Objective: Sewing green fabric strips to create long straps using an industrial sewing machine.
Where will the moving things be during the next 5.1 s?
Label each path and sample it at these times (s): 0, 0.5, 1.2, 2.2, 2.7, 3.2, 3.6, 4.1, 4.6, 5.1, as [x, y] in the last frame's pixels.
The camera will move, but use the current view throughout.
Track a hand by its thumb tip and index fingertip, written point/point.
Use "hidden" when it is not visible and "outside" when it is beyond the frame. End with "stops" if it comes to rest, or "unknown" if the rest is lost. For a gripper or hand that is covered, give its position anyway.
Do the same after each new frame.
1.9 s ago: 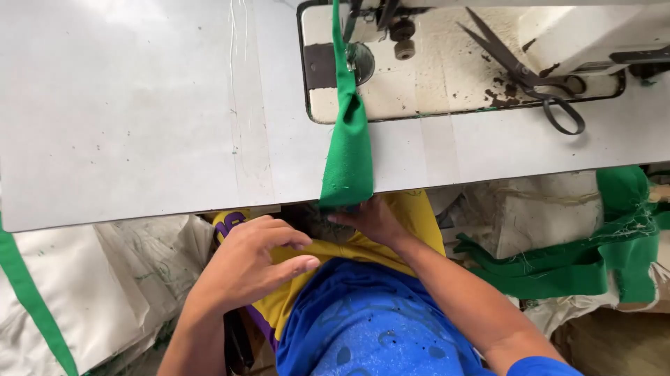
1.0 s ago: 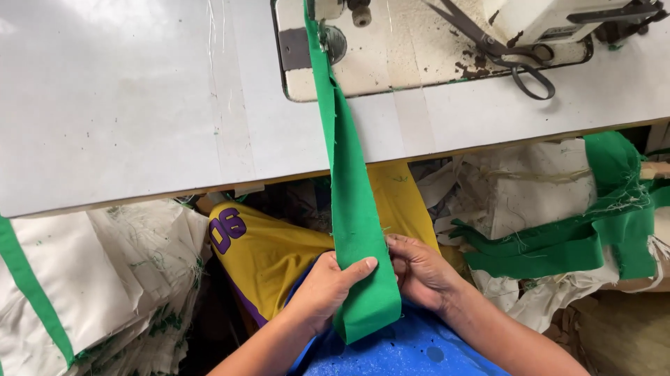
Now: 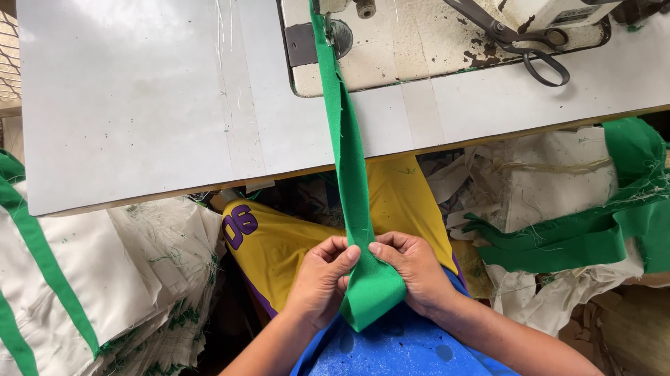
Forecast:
long green fabric strip: [351, 172] [344, 169] [343, 163] [344, 158] [350, 178] [349, 178] [349, 179] [346, 162] [345, 149] [347, 152]
left hand: [357, 251]/[354, 251] [357, 257]/[354, 260] [360, 262]/[351, 277] [367, 268]/[351, 272] [341, 155]/[328, 168] [339, 160]/[329, 168] [339, 159]/[338, 169] [354, 145]/[357, 145] [336, 87]/[323, 99] [338, 95]/[316, 95]
right hand: [372, 246]/[368, 249] [365, 255]/[368, 257] [367, 256]/[366, 259] [365, 252]/[352, 237] [368, 241]/[354, 241] [365, 234]/[370, 237] [370, 240]/[361, 238] [361, 244]/[356, 240] [361, 237]/[357, 239] [366, 231]/[369, 245]

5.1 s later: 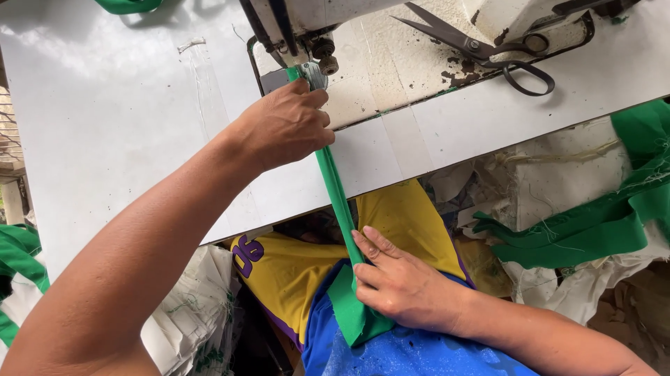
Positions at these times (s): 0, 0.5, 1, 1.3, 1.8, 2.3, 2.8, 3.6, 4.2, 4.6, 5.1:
long green fabric strip: [336, 193] [335, 194] [331, 195] [331, 198] [331, 184] [337, 190] [331, 191] [327, 181] [317, 165] stops
left hand: [321, 134]/[299, 139] [320, 150]/[326, 160] [324, 169]/[326, 166] [317, 154]/[321, 158] [324, 155]/[310, 122] [326, 156]/[314, 123] [327, 170]/[312, 136] [329, 174]/[318, 147] [316, 146]/[305, 114] [323, 151]/[311, 130] [326, 171]/[309, 161]
right hand: [365, 273]/[370, 285] [362, 282]/[356, 280] [358, 282]/[350, 281] [359, 280]/[350, 281] [363, 291]/[353, 285] [369, 285]/[358, 275] [356, 282]/[351, 277] [346, 259]/[335, 254] [326, 222]/[323, 214] [337, 213]/[329, 209] [335, 215]/[332, 208]

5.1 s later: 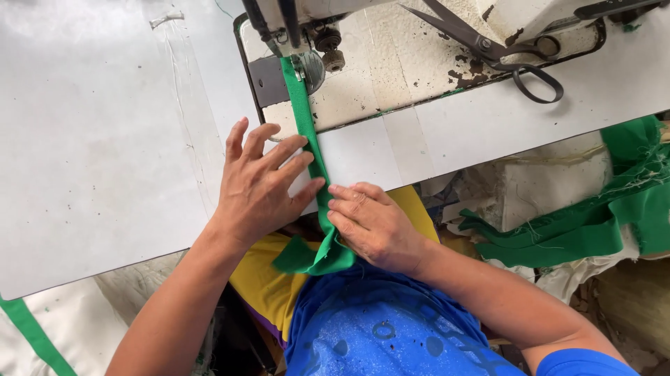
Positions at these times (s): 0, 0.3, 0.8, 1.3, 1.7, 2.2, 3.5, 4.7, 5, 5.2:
long green fabric strip: [317, 172] [320, 176] [323, 174] [324, 169] [321, 167] [322, 168] [320, 168] [310, 137] [306, 148] [302, 145]
left hand: [324, 174]/[305, 163] [301, 140]/[308, 141] [309, 140]/[313, 149] [306, 117]/[304, 130] [309, 160]/[303, 157] [313, 151]/[296, 154] [320, 166]/[317, 135] [311, 139]/[306, 122] [306, 109]/[298, 95] [302, 89]/[291, 73]
right hand: [333, 224]/[329, 216] [335, 217]/[328, 217] [342, 230]/[330, 222] [347, 226]/[339, 222] [342, 221]/[349, 225] [340, 225]/[344, 229] [336, 239]/[331, 224] [315, 161]/[319, 155] [308, 125]/[316, 128] [314, 107]/[313, 108]

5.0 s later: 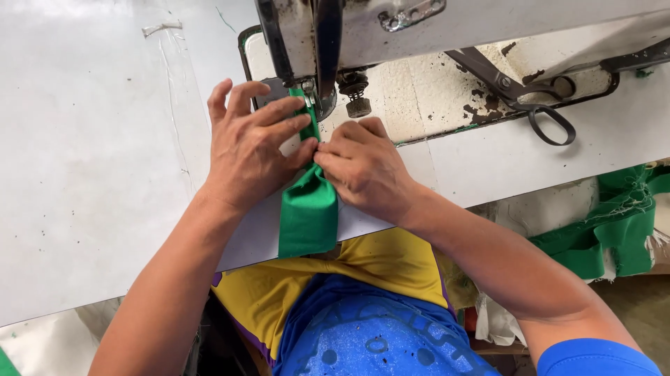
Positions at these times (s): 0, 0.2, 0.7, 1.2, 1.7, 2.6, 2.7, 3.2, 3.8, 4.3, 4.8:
long green fabric strip: [311, 180] [305, 173] [314, 180] [334, 184] [337, 207] [340, 210] [339, 213] [334, 211] [335, 211] [332, 218] [331, 220]
left hand: [312, 137]/[303, 122] [309, 115]/[297, 98] [316, 232]/[281, 221] [351, 278]/[347, 278] [376, 320]/[379, 319] [359, 325]/[355, 315] [343, 315]/[349, 327] [338, 332]/[337, 328] [353, 326]/[349, 331] [357, 340]/[352, 349] [358, 341]/[343, 365]
right hand: [315, 158]/[322, 160] [319, 135]/[319, 136] [344, 278]/[350, 269] [348, 278]/[344, 275] [398, 291]/[394, 304] [369, 316]/[381, 313] [367, 317]/[380, 316] [362, 321]/[377, 322] [360, 321]/[376, 325] [367, 339]/[368, 339] [368, 347]/[366, 342]

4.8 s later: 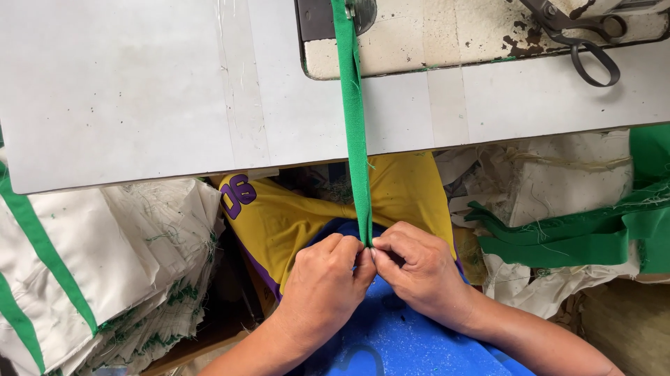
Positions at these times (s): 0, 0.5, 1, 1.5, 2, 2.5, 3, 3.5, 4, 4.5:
long green fabric strip: [355, 125] [352, 126] [346, 123] [360, 110] [360, 109] [362, 104] [359, 107] [353, 107] [357, 125] [359, 127]
left hand: [366, 249]/[349, 268] [359, 256]/[346, 269] [335, 257]/[340, 266] [361, 249]/[360, 247] [378, 173]/[357, 179] [374, 165]/[360, 174] [370, 188]/[370, 186] [375, 183]/[369, 185] [348, 85]/[333, 99] [350, 90]/[336, 104]
right hand: [376, 250]/[374, 247] [367, 252]/[364, 250] [371, 256]/[346, 245] [377, 235]/[370, 228] [397, 235]/[377, 225] [393, 239]/[382, 231] [389, 237]/[380, 236] [382, 232]/[371, 231] [369, 237]/[363, 234] [383, 227]/[384, 238]

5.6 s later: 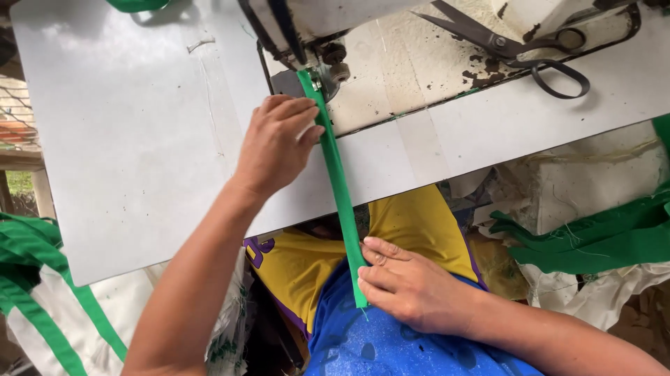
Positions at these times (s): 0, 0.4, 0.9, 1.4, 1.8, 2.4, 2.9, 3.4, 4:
long green fabric strip: [338, 186] [342, 185] [341, 182] [336, 169] [337, 173] [338, 171] [331, 153] stops
left hand: [321, 128]/[320, 110] [333, 146]/[322, 136] [343, 162]/[326, 129] [326, 141]/[319, 128] [328, 155]/[335, 160] [341, 162]/[333, 139] [335, 136]/[324, 115] [319, 143]/[331, 145] [325, 130]/[313, 117]
right hand: [372, 288]/[361, 283] [372, 285]/[365, 279] [368, 289]/[360, 278] [365, 262]/[355, 255] [361, 257]/[362, 256] [364, 272]/[354, 259] [353, 225]/[344, 221] [352, 214]/[351, 220] [354, 225]/[345, 217]

